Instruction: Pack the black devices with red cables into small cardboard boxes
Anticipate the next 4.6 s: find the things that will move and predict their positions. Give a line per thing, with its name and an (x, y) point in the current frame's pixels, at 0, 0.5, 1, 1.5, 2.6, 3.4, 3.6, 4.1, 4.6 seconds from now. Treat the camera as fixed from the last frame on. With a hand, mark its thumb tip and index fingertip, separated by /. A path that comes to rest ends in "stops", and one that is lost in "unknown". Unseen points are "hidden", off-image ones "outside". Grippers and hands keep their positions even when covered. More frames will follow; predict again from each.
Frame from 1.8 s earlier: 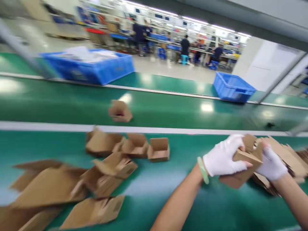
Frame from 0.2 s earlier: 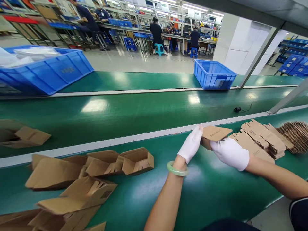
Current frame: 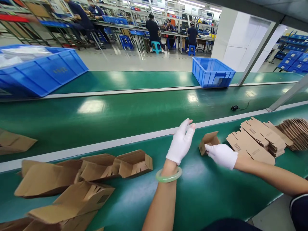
small cardboard box: (209, 142) (207, 151) (207, 151) (207, 151) (207, 151) (211, 148) (210, 149) (207, 151) (195, 110)
black device with red cable: (235, 108) (228, 108) (210, 102) (136, 141) (222, 163) (219, 158) (210, 152) (205, 156) (195, 113)
left hand: (193, 125)/(192, 121) (182, 122)/(182, 119) (189, 126)/(187, 120) (166, 133)/(159, 119) (211, 146)/(211, 134) (213, 159)/(200, 149) (211, 157)/(205, 150) (201, 154)/(193, 144) (189, 143)/(182, 139)
right hand: (211, 155)/(208, 153) (231, 108)/(229, 106) (209, 109)/(207, 106) (170, 140)/(168, 143) (213, 126)/(209, 129) (221, 145)/(218, 147) (215, 147)/(213, 150) (221, 153)/(217, 155) (200, 114)/(199, 115)

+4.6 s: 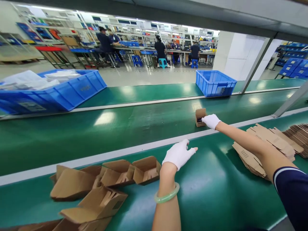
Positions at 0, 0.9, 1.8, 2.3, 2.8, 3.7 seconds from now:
small cardboard box: (201, 117) (211, 118) stops
small cardboard box: hidden (247, 148) (204, 154) hidden hidden (224, 171)
left hand: (196, 148)/(190, 145) (213, 143)/(208, 142) (200, 136)/(195, 135) unknown
right hand: (206, 121)/(205, 122) (242, 131)/(246, 133) (219, 140)/(220, 139) unknown

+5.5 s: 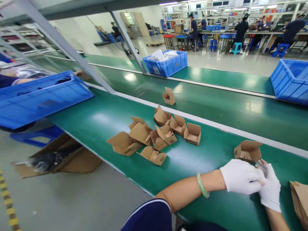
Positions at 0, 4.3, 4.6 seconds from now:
black device with red cable: hidden outside (301, 120)
right hand: (259, 169)/(261, 162) outside (302, 127)/(307, 122)

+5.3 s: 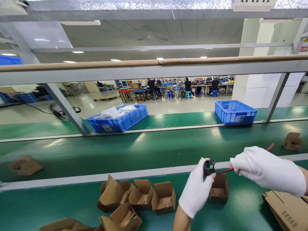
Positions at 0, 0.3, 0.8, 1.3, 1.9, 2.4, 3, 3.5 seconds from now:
small cardboard box: (219, 189) (219, 189) (219, 189) (219, 189) (220, 184) (217, 180) (205, 149) (198, 148)
black device with red cable: (209, 168) (228, 187) (224, 179) (214, 165) (216, 185) (215, 183) (203, 151) (198, 150)
left hand: (213, 174)/(211, 162) (229, 196)/(232, 187) (224, 185)/(227, 179) (220, 175)/(220, 161) (211, 192)/(211, 194) (212, 184)/(210, 185) (200, 167)/(198, 172) (212, 169)/(209, 168)
right hand: (237, 169)/(236, 175) (220, 168)/(219, 171) (225, 171)/(224, 175) (220, 164)/(219, 166) (224, 186)/(223, 186) (224, 188)/(222, 189) (212, 152)/(209, 153) (276, 147)/(278, 147)

